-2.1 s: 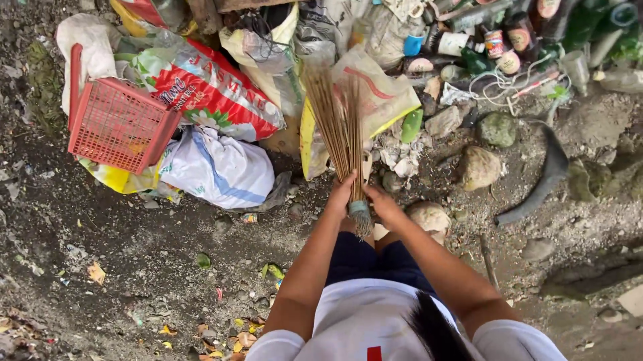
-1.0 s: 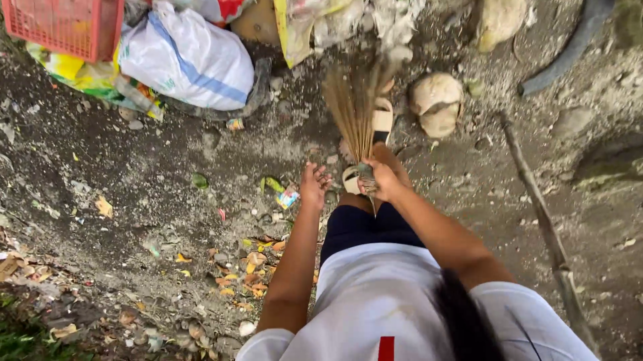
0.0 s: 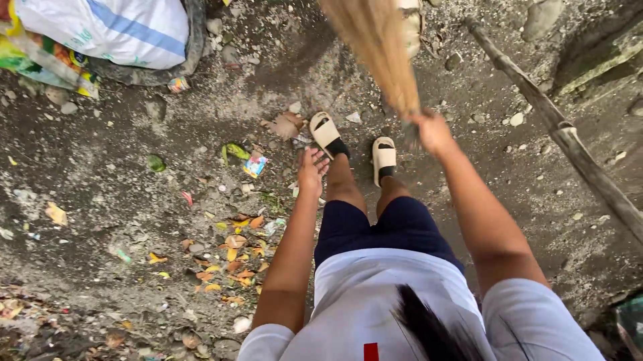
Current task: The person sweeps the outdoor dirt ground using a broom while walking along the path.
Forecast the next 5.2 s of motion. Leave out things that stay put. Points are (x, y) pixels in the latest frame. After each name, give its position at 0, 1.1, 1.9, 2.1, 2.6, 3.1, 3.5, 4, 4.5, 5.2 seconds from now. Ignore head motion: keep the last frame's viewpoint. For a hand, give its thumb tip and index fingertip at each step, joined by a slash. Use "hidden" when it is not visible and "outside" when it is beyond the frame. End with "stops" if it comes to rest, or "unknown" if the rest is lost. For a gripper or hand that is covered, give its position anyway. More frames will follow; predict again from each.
stick broom: (382, 55) (454, 120) (408, 183) (459, 148) (438, 171) (422, 187) (366, 189) (400, 189) (359, 155) (311, 97)
left hand: (308, 149)/(315, 149) (372, 206)/(377, 204) (361, 234)/(368, 231) (359, 237)/(366, 234) (361, 237)/(369, 235) (360, 247)/(367, 243) (344, 257)/(351, 253) (341, 263)/(349, 257) (327, 250)/(335, 244) (301, 216)/(310, 208)
right hand: (410, 115)/(411, 112) (464, 153)/(458, 158) (449, 211)/(440, 214) (463, 173)/(449, 176) (466, 207)/(454, 207) (463, 220)/(451, 221) (372, 213)/(365, 222) (400, 207)/(392, 218) (382, 175)/(378, 187) (329, 110)/(325, 123)

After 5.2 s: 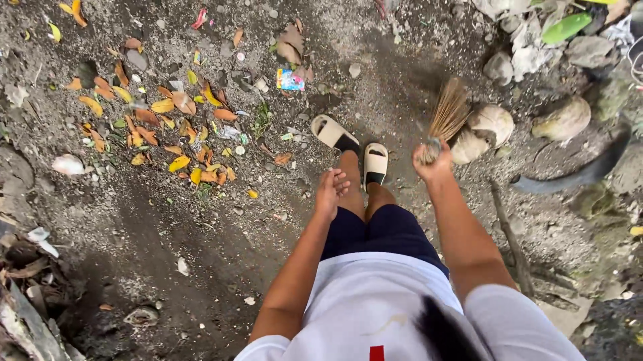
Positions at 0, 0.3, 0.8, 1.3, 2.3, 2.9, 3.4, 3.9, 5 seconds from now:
stick broom: (446, 117) (311, 68) (331, 47) (240, 17) (235, 11) outside (265, 14) (295, 121) (284, 140)
left hand: (331, 170)/(339, 172) (313, 144)/(322, 144) (257, 117)/(270, 118) (242, 120)/(256, 118) (324, 150)/(331, 138) (337, 154)/(342, 142) (346, 173)/(352, 160) (346, 172)/(351, 159) (332, 162)/(337, 152)
right hand: (441, 138)/(428, 141) (352, 104)/(343, 120) (326, 56)/(320, 67) (262, 36)/(261, 52) (277, 8)/(290, 13) (294, 5)/(307, 14) (293, 10)/(305, 16) (337, 93)/(350, 95) (288, 100)/(294, 104)

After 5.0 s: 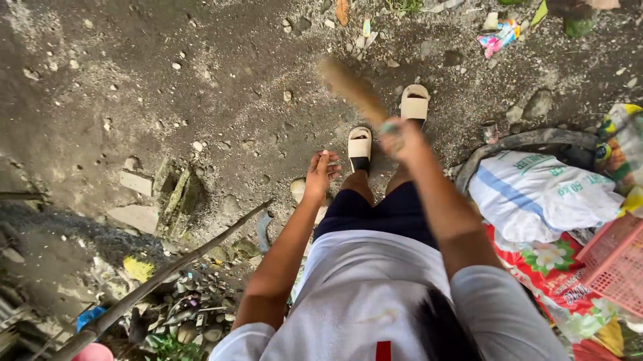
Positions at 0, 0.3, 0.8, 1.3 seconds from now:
stick broom: (360, 95) (517, 17) outside (431, 35)
left hand: (325, 152)/(332, 154) (337, 136)/(344, 135) (351, 123)/(356, 123) (369, 96)/(376, 97)
right hand: (397, 120)/(391, 124) (458, 83)/(448, 100) outside/(499, 9) (472, 69)/(466, 78)

